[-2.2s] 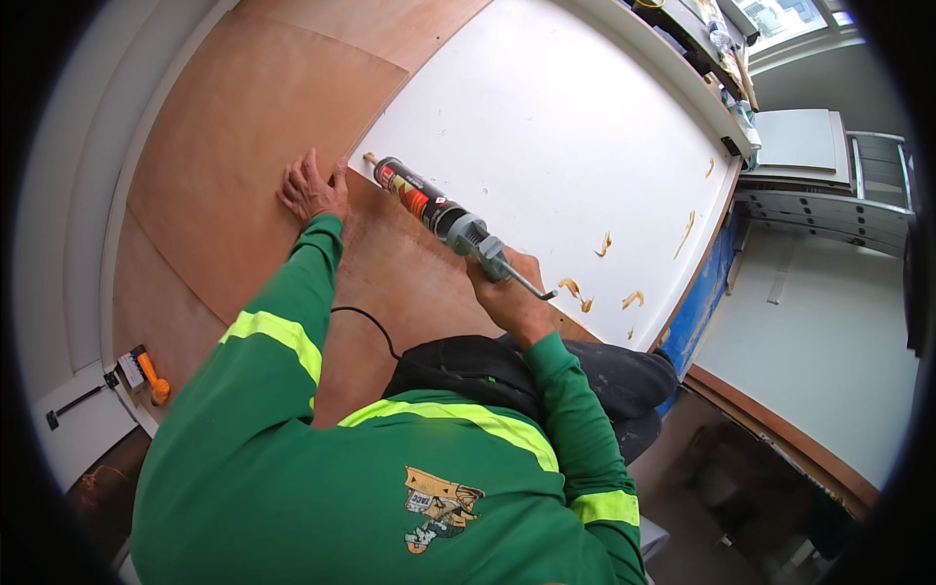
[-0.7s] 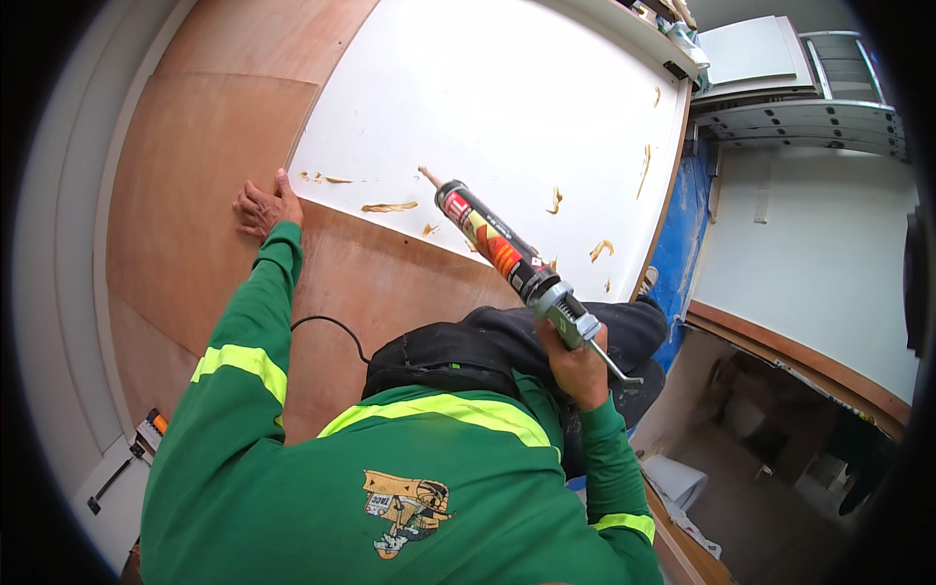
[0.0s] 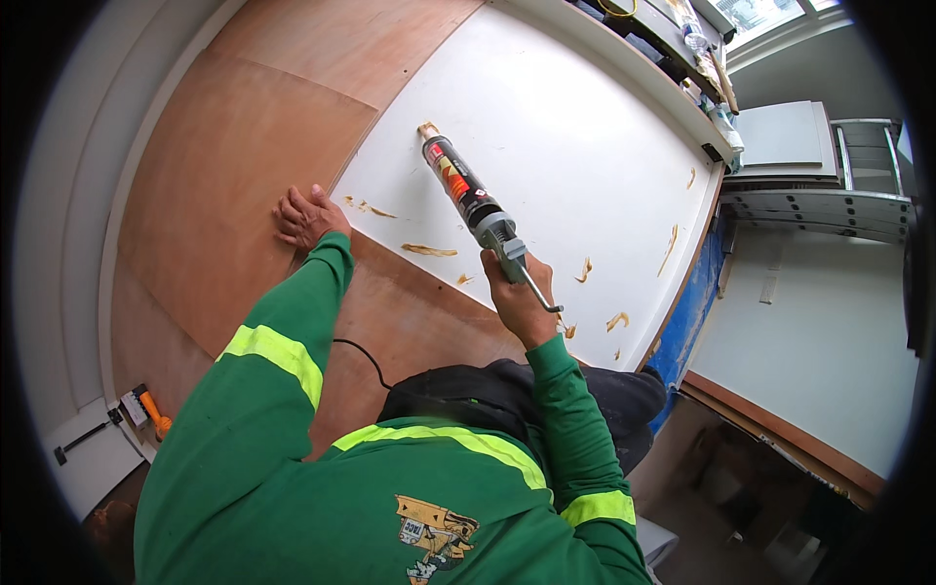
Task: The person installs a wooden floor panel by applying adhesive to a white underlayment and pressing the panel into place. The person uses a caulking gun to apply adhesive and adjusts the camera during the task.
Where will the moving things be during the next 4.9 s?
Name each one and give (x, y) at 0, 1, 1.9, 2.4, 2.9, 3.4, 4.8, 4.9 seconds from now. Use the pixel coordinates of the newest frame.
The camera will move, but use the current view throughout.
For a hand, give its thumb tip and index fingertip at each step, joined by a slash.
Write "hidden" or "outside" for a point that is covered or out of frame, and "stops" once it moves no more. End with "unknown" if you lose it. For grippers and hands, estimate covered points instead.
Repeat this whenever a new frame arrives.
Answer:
caulking gun with adhesive tube: (477, 205) (473, 237) (515, 94) (475, 144) (496, 132) (520, 35) (513, 71) (505, 72)
right hand: (487, 256)/(493, 257) (494, 287)/(499, 284) (518, 142)/(525, 151) (496, 197)/(503, 208) (517, 181)/(528, 188) (536, 72)/(539, 82) (512, 112)/(515, 128) (507, 110)/(512, 126)

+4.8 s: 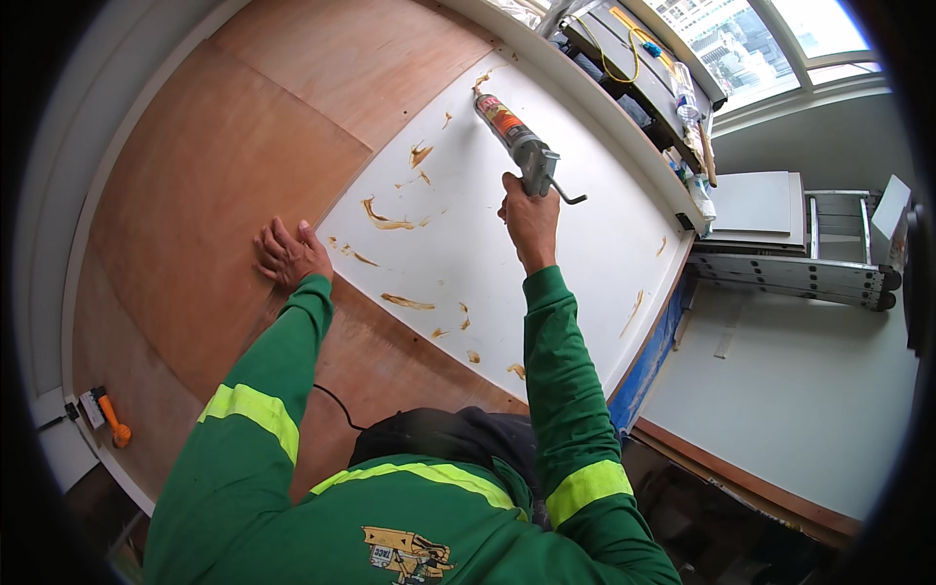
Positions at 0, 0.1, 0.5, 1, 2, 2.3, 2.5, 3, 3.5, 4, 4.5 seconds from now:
caulking gun with adhesive tube: (515, 136) (508, 137) (510, 143) (540, 146) (603, 138) (622, 176) (635, 185) (666, 226) (685, 254) (692, 267) (647, 281)
right hand: (508, 178)/(507, 193) (504, 177)/(505, 192) (506, 189)/(505, 201) (543, 191)/(546, 199) (594, 178)/(589, 185) (609, 215)/(602, 222) (625, 221)/(619, 230) (651, 259)/(645, 264) (670, 281)/(663, 287) (675, 295)/(666, 301) (624, 312)/(616, 320)

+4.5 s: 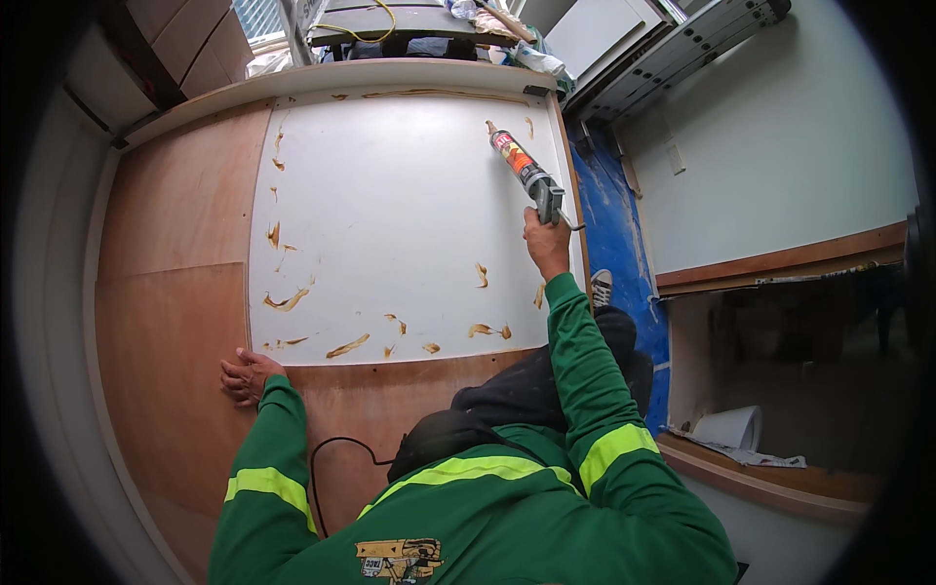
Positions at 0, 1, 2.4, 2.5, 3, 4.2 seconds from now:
caulking gun with adhesive tube: (525, 168) (480, 157) (398, 183) (407, 182) (523, 221) (377, 254)
right hand: (527, 210)/(529, 222) (487, 203)/(492, 212) (427, 230)/(431, 239) (436, 229)/(441, 239) (539, 276)/(543, 281) (411, 293)/(417, 292)

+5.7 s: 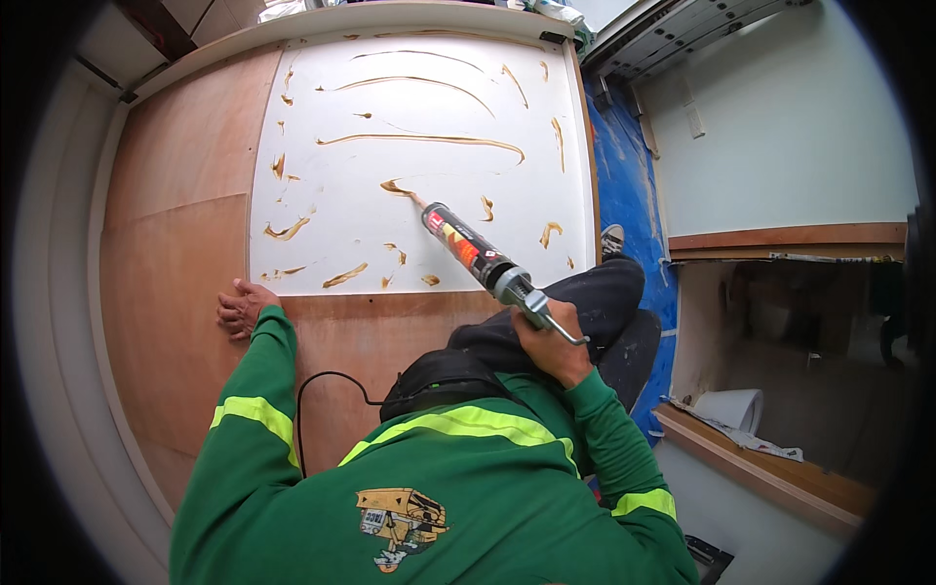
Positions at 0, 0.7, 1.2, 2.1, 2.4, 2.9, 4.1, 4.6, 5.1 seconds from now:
caulking gun with adhesive tube: (483, 260) (526, 293) (582, 264) (642, 261) (610, 252) (591, 161) (527, 162) (590, 186) (416, 230)
right hand: (517, 312)/(523, 311) (560, 345)/(565, 342) (595, 318)/(597, 325) (630, 319)/(630, 321) (605, 292)/(602, 295) (594, 198)/(589, 207) (547, 208)/(546, 209) (579, 237)/(581, 237) (472, 326)/(497, 266)

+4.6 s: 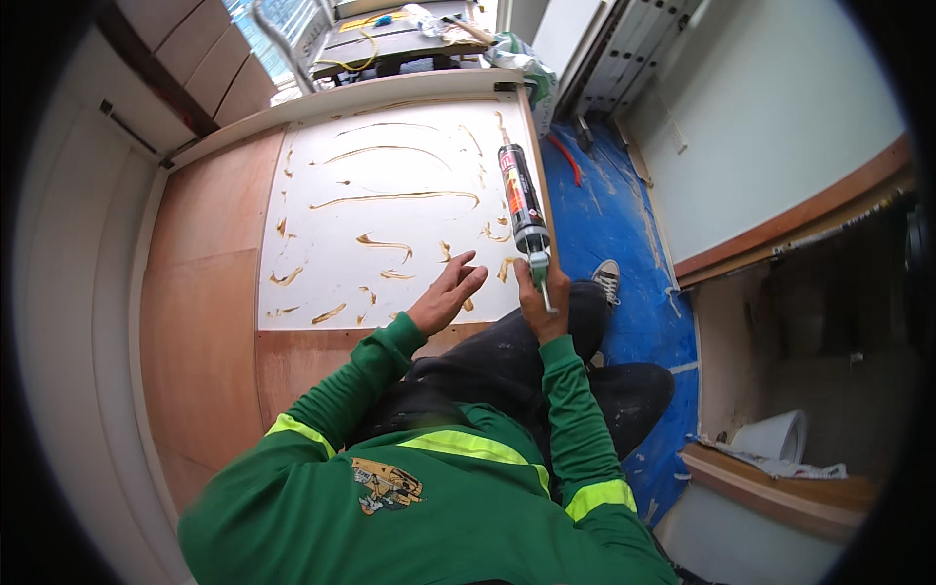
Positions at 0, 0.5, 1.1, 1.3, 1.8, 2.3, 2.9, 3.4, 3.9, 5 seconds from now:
caulking gun with adhesive tube: (524, 212) (343, 258) (695, 371) (678, 521) (505, 570) (540, 573) hidden hidden hidden hidden
loose plywood panel: (197, 363) (197, 363) (197, 363) (197, 363) (197, 363) (197, 363) (197, 363) (197, 363) (201, 356) (183, 283)
left hand: (478, 268)/(477, 257) (362, 267)/(377, 282) (638, 401)/(658, 367) (616, 537)/(658, 514) outside unknown
right hand: (518, 263)/(524, 263) (418, 350)/(429, 292) (663, 397)/(684, 395) (667, 511)/(673, 514) (493, 558)/(500, 560) (559, 559)/(567, 566) (656, 325)/(674, 309) (656, 298)/(664, 293) (650, 314)/(664, 305) (391, 295)/(395, 285)

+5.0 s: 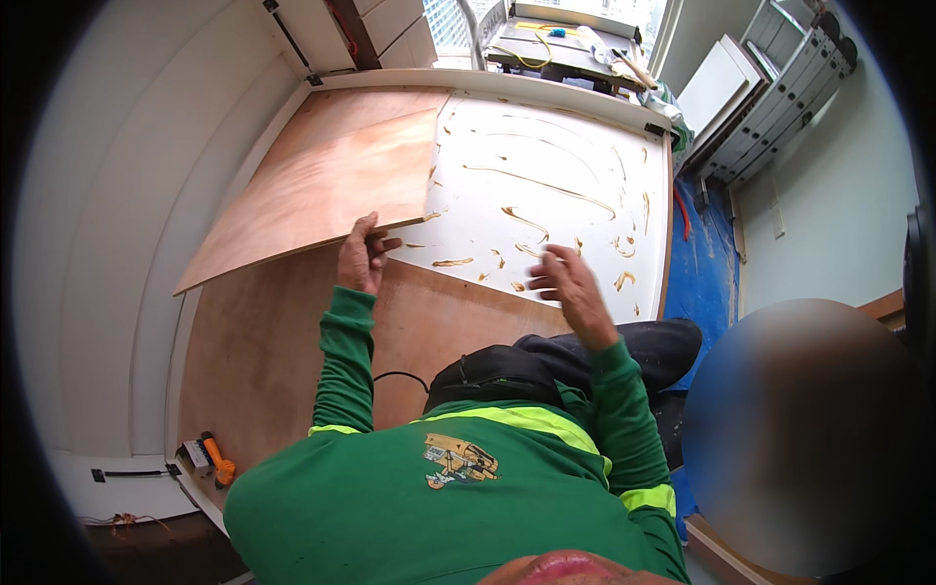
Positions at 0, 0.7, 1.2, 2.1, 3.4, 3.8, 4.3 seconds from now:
loose plywood panel: (333, 175) (360, 198) (323, 212) (385, 44) (445, 195) (503, 202) (556, 187)
left hand: (371, 215)/(373, 225) (252, 282)/(265, 275) (198, 284)/(211, 275) (354, 161)/(331, 118) (273, 275)/(295, 255) (287, 275)/(297, 253) (375, 201)/(387, 188)
right hand: (554, 254)/(547, 252) (440, 251)/(439, 237) (423, 208)/(421, 207) (371, 162)/(405, 123) (536, 178)/(520, 183) (571, 257)/(566, 256) (650, 267)/(643, 261)

